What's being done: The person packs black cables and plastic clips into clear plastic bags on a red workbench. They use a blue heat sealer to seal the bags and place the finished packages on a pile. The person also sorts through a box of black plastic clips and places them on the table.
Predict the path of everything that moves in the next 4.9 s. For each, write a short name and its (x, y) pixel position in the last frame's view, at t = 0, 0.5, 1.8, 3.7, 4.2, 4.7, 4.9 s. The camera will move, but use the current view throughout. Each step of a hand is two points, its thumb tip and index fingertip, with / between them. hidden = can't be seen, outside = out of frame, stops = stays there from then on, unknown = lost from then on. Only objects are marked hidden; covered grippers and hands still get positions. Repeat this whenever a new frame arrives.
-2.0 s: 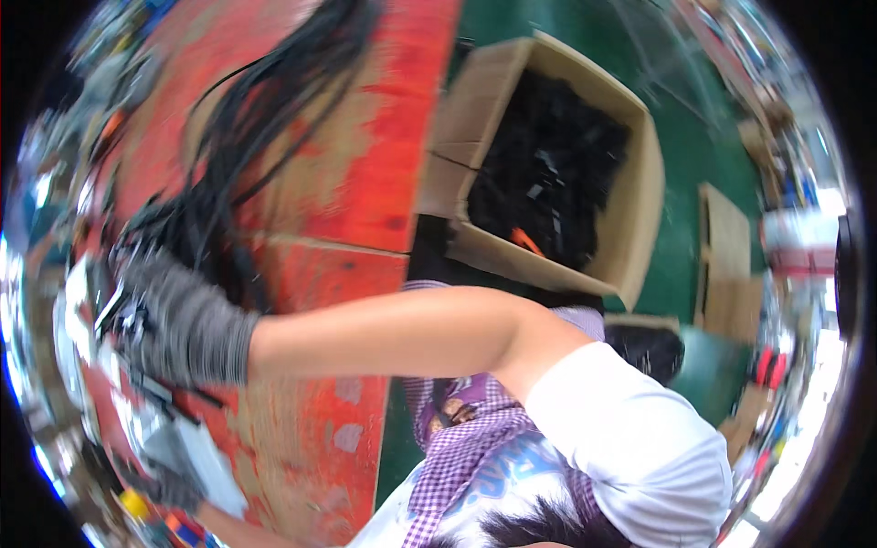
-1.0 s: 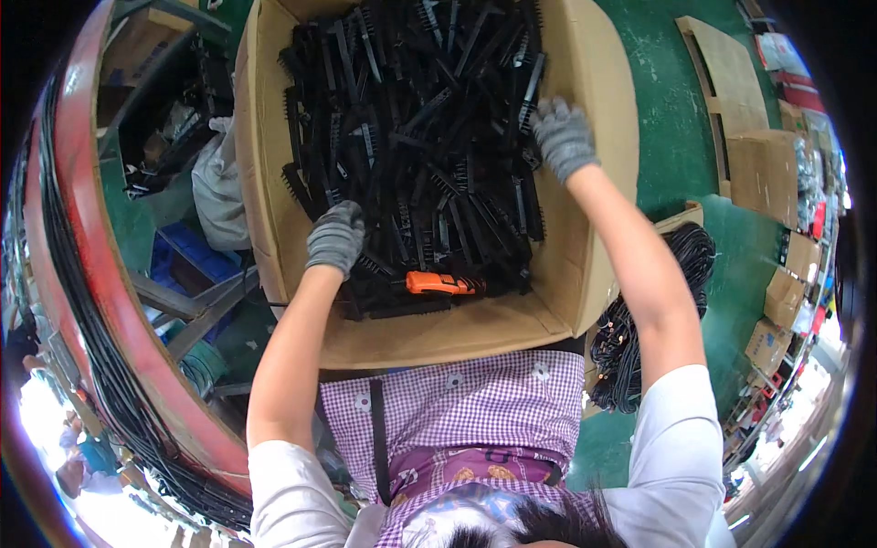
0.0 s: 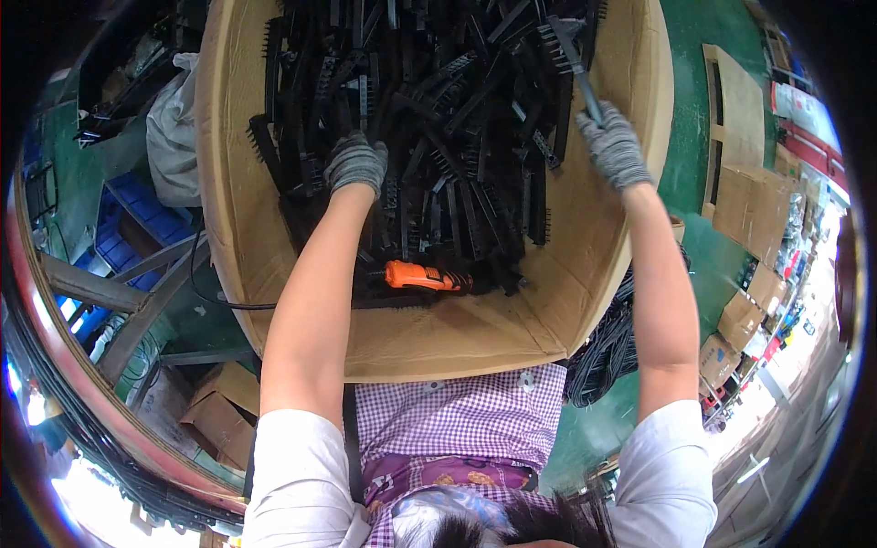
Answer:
bunch of black plastic clips: (575, 68) (532, 102) (580, 174) (531, 209) (350, 445) (288, 482) (252, 484)
bunch of black plastic clips: (356, 126) (364, 106) (372, 148) outside outside (169, 522) (187, 528)
left hand: (378, 145)/(354, 136) (382, 124)/(369, 121) (381, 178)/(368, 160) outside outside (168, 517)/(157, 510) (189, 519)/(173, 518)
right hand: (578, 112)/(591, 108) (534, 120)/(549, 121) (574, 205)/(558, 197) (559, 416)/(532, 416) outside/(387, 535) outside outside

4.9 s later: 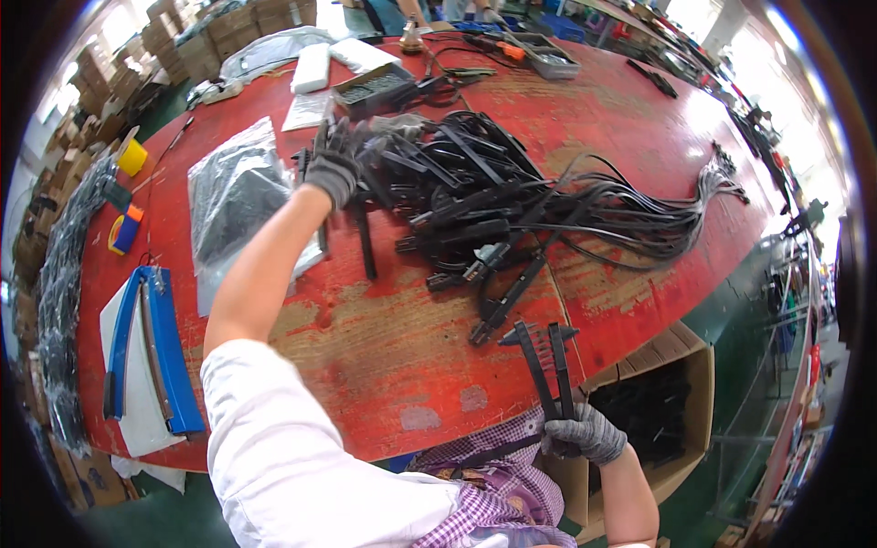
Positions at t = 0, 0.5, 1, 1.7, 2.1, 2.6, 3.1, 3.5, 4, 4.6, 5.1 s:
bunch of black plastic clips: (550, 373) (353, 161) (312, 182) stops
left hand: (355, 166)/(378, 142) (367, 464)/(353, 434) (363, 452)/(352, 430) (375, 450)/(352, 426) (379, 452)/(352, 433) (374, 447)/(353, 435) (346, 450)/(325, 437) (304, 455)/(285, 433) (294, 450)/(281, 429) (336, 450)/(331, 422) (335, 448)/(337, 429)
right hand: (549, 427)/(543, 429) (398, 219)/(404, 211) (472, 424)/(475, 389) (481, 412)/(481, 387) (487, 410)/(485, 384) (487, 406)/(484, 381) (491, 395)/(484, 372) (496, 417)/(493, 388) (483, 420)/(480, 395) (531, 438)/(532, 441) (518, 402)/(519, 407)

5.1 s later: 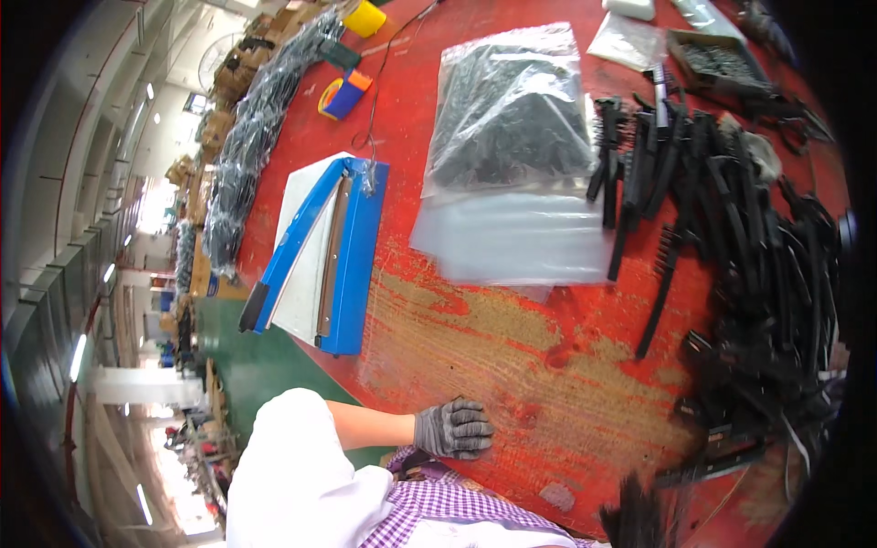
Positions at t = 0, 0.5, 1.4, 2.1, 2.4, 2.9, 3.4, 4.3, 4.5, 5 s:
blue heat sealer: (333, 251) (343, 242) (310, 181) (303, 184) stops
bundle of black cables: (767, 377) (767, 377) (767, 377) (806, 380) (823, 323) hidden (831, 335) stops
black cable with clamp handle: hidden hidden hidden hidden hidden hidden (727, 444) (626, 523) (596, 484) (534, 394)
left hand: (475, 454)/(490, 443) (386, 331)/(340, 310) (309, 230)/(290, 229) (467, 357)/(467, 335) (507, 371)/(516, 353) (472, 385)/(476, 374) (535, 419)/(536, 428) (576, 465)/(554, 449) (575, 458)/(581, 420) (453, 406)/(463, 388)
right hand: (637, 487)/(633, 488) (603, 480)/(606, 479) (538, 487)/(558, 477) (764, 388)/(778, 415) (785, 329)/(806, 347) (806, 286)/(821, 290) (794, 431)/(801, 440) (621, 538)/outside (575, 508)/(603, 515) (639, 428)/(643, 424)

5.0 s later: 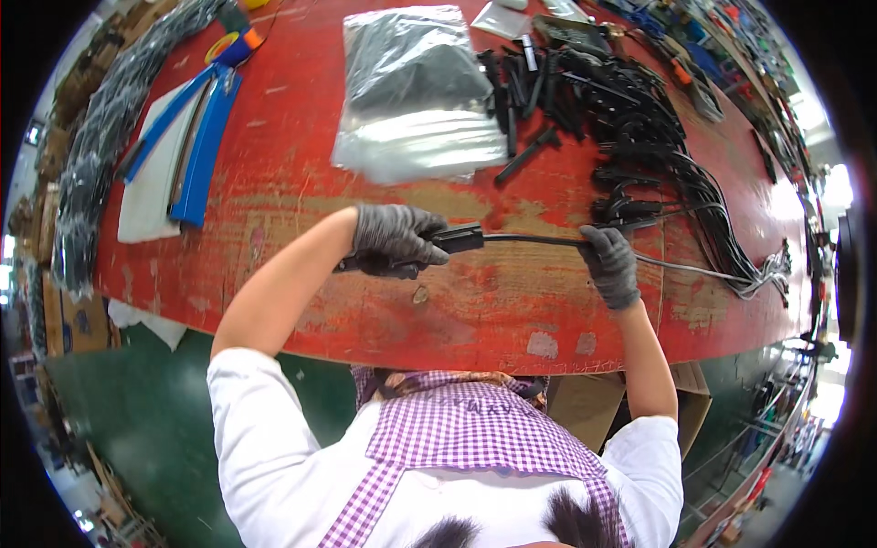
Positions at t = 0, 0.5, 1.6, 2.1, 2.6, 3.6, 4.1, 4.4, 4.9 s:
black cable with clamp handle: (500, 238) (528, 243) (476, 271) (427, 241) (503, 210) (445, 279) (446, 290) stops
black plastic clip: (526, 156) (526, 156) (526, 156) (526, 156) (526, 156) (526, 156) (526, 156) (529, 159) (461, 286)
left hand: (444, 266)/(438, 256) (508, 278)/(505, 263) (413, 204)/(442, 230) (370, 110)/(385, 143) (533, 252)/(528, 230) (457, 265)/(437, 221) (427, 279)/(400, 246) (440, 280)/(415, 241) (439, 277)/(421, 239)
right hand: (579, 246)/(582, 238) (556, 251)/(565, 242) (517, 217)/(532, 209) (530, 308)/(551, 294) (557, 179)/(513, 182) (492, 252)/(490, 229) (510, 195)/(525, 188) (515, 175)/(531, 178) (470, 301)/(477, 282)

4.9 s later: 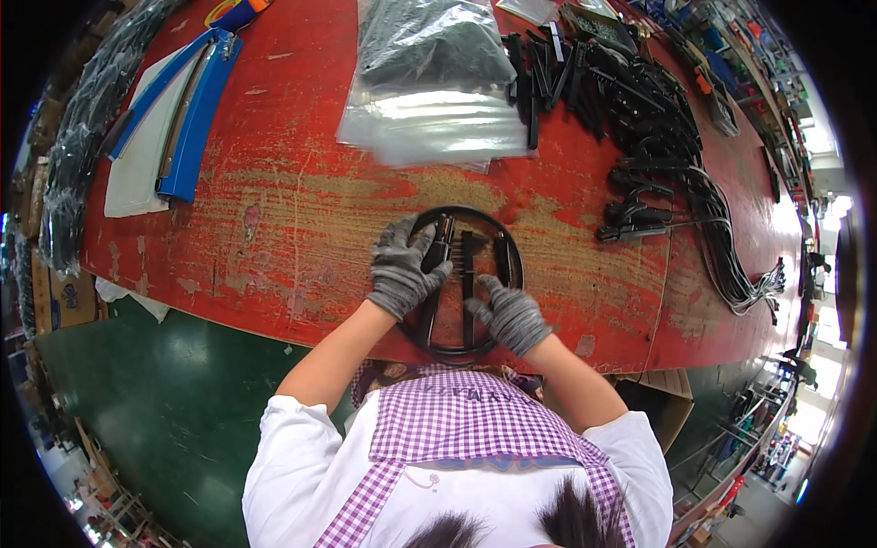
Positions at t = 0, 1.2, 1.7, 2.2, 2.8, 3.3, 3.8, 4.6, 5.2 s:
black cable with clamp handle: (456, 282) (455, 293) (455, 293) (455, 293) (428, 295) (334, 185) (290, 41) stops
black plastic clip: (469, 281) (470, 299) (470, 299) (470, 299) (439, 297) (364, 187) (300, 42) stops
clear plastic bag: (436, 134) (430, 145) (430, 154) (455, 164) (421, 280) (333, 177) (286, 47) stops
black cable with clamp handle: hidden hidden hidden hidden hidden hidden hidden (630, 219) (583, 317)
left hand: (446, 270)/(430, 228) (418, 179)/(425, 182) (399, 165)/(396, 154) (406, 184)/(442, 156) (385, 383)/(383, 365) (188, 132)/(194, 121) (270, 166)/(267, 159) (478, 262)/(481, 256) (586, 319)/(577, 322)
right hand: (476, 296)/(484, 277) (451, 140)/(462, 142) (450, 161)/(457, 154) (533, 206)/(527, 178) (492, 366)/(473, 353) (442, 65)/(419, 52) (403, 214)/(397, 202) (635, 248)/(631, 234) (481, 348)/(473, 335)

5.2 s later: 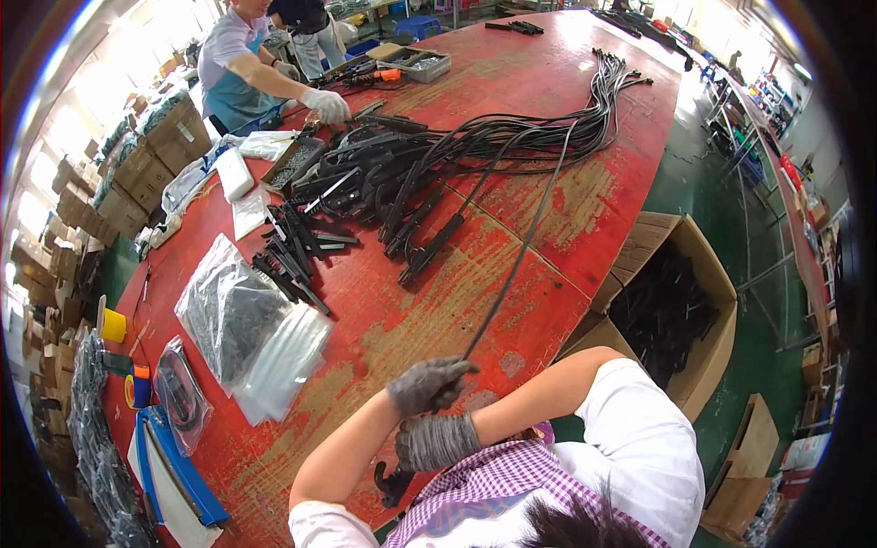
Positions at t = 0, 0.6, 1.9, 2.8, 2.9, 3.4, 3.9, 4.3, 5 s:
black cable with clamp handle: (459, 370) (293, 396) (326, 384) (387, 429) (387, 429) (383, 433) (380, 436) (386, 442) (382, 444)
black plastic clip: hidden hidden (305, 301) (305, 301) (305, 301) (308, 269) (384, 422) (385, 435) (385, 435)
left hand: (461, 370)/(468, 372) (220, 470)/(224, 462) (366, 418)/(361, 403) (384, 418)/(348, 399) (377, 431)/(339, 416) (375, 437)/(340, 426) (370, 438)/(339, 428) (380, 443)/(346, 431) (303, 399)/(310, 395)
right hand: (412, 465)/(401, 462) (461, 377)/(465, 361) (341, 316)/(327, 355) (393, 383)/(375, 367) (396, 389)/(379, 371) (326, 283)/(328, 274) (421, 424)/(418, 428) (349, 389)/(351, 378) (273, 361)/(284, 350)

